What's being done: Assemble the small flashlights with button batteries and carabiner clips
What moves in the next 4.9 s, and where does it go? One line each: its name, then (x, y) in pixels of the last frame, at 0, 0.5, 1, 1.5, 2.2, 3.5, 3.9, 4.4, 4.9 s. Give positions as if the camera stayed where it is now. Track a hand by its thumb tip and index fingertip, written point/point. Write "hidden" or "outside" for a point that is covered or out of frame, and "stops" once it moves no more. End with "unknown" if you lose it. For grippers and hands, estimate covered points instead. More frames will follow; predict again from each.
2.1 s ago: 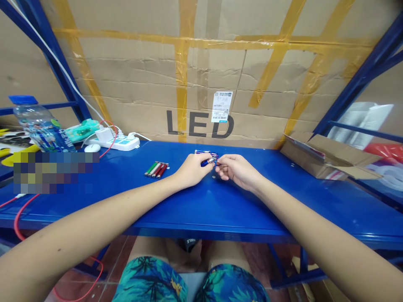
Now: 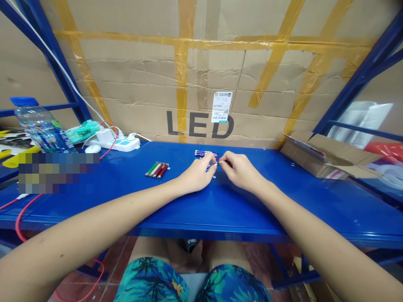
dark blue carabiner clip: (219, 164) (220, 165) (218, 168) (218, 174) hidden hidden hidden hidden hidden
left hand: (216, 166)/(216, 167) (215, 165)/(214, 166) (216, 168)/(214, 165) (214, 162)/(217, 157) (201, 143)/(215, 157) (202, 142)/(213, 160) stops
right hand: (222, 162)/(222, 166) (222, 164)/(223, 164) (216, 168)/(220, 171) (214, 163)/(215, 171) (212, 170)/(207, 173) (215, 173)/(215, 180) (216, 172)/(216, 181) (216, 172)/(217, 180) (216, 172)/(219, 179)

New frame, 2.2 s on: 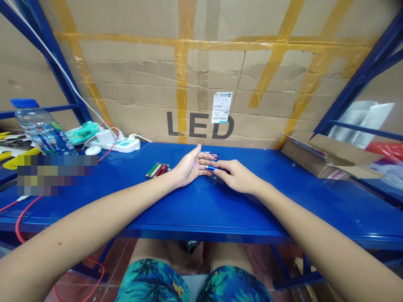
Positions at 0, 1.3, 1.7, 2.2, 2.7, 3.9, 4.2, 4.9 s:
left hand: (201, 143)/(215, 157) (202, 143)/(213, 161) (202, 142)/(212, 160) (203, 143)/(213, 161) (202, 143)/(213, 160) (205, 143)/(213, 161) (215, 163)/(213, 165) (204, 177)/(203, 178)
right hand: (213, 171)/(207, 174) (215, 174)/(215, 181) (216, 173)/(216, 182) (216, 173)/(217, 181) (217, 173)/(220, 180) (219, 170)/(224, 177) (218, 168)/(219, 173) (219, 175)/(215, 173)

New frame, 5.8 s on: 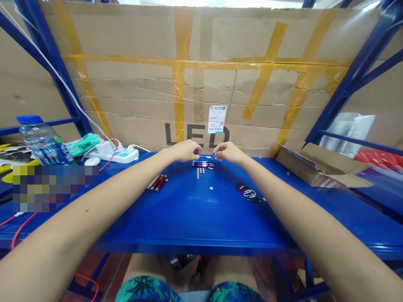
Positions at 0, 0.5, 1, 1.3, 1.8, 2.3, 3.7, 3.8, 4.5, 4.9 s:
left hand: (197, 157)/(197, 159) (196, 156)/(198, 156) (197, 157)/(201, 158) (196, 158)/(200, 159) (198, 158)/(203, 159) (199, 158)/(203, 159) (200, 157)/(205, 158) (200, 157)/(205, 158) (184, 155)/(187, 157) (166, 169)/(169, 170)
right hand: (215, 156)/(213, 154) (211, 155)/(209, 156) (211, 158)/(204, 158) (210, 158)/(204, 159) (211, 159)/(204, 160) (210, 158)/(204, 159) (216, 160)/(205, 152) (216, 160)/(205, 151) (217, 151)/(212, 152) (169, 193)/(159, 185)

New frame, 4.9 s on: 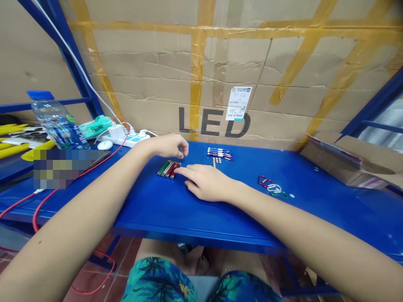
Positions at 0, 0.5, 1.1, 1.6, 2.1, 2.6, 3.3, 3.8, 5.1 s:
red mini flashlight body: (176, 170) (174, 171) (202, 181) (219, 177) (225, 177) (231, 167) (226, 163) (231, 158) (228, 166)
flashlight end cap with ring: (180, 167) (180, 165) (192, 170) (199, 176) (199, 176) (199, 176) (199, 176) hidden hidden
silver button battery: hidden hidden hidden (215, 167) (213, 170) (214, 174) stops
silver button battery: hidden hidden hidden hidden (213, 165) (210, 167) (217, 160) (224, 160) hidden
left hand: (181, 157)/(184, 158) (178, 162)/(180, 163) (191, 169)/(193, 169) (212, 166)/(216, 168) (212, 169)/(216, 173) (210, 165)/(216, 168) (216, 160)/(217, 161) (226, 160)/(229, 162) (214, 173)/(215, 173)
right hand: (186, 182)/(175, 173) (184, 182)/(171, 172) (202, 187)/(209, 188) (225, 184)/(227, 183) (232, 185)/(231, 183) (234, 174)/(234, 170) (230, 168)/(225, 167) (232, 165)/(225, 162) (232, 168)/(228, 167)

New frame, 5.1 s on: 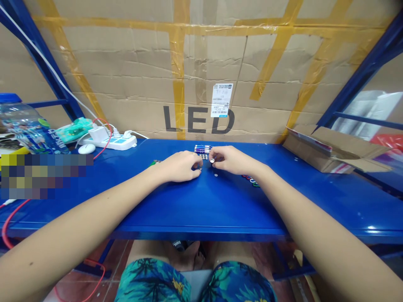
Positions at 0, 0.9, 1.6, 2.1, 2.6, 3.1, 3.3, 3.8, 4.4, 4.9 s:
red mini flashlight body: (213, 162) (211, 162) (212, 165) (212, 164) (211, 165) (212, 164) (212, 163) (212, 163) (203, 154) (184, 139)
flashlight end cap with ring: (185, 174) (185, 174) (185, 174) (185, 174) (185, 174) (185, 174) (185, 174) (185, 174) (185, 174) (197, 160)
silver button battery: (200, 171) (203, 161) (210, 165) hidden hidden hidden hidden hidden hidden hidden
silver button battery: (201, 168) (201, 168) hidden hidden hidden (200, 166) (204, 162) (210, 161) hidden hidden
left hand: (198, 169)/(200, 170) (202, 163)/(201, 165) (207, 164)/(209, 167) (207, 164)/(213, 165) (204, 162)/(209, 162) (197, 165)/(198, 169) (201, 162)/(202, 165) (210, 161)/(212, 165) (204, 148)/(202, 147) (189, 126)/(189, 126)
right hand: (216, 164)/(212, 162) (214, 166)/(213, 164) (213, 167)/(212, 165) (215, 166)/(213, 164) (214, 168)/(212, 166) (215, 168)/(212, 165) (215, 167)/(212, 165) (214, 167)/(212, 165) (204, 161)/(204, 148) (185, 175)/(183, 178)

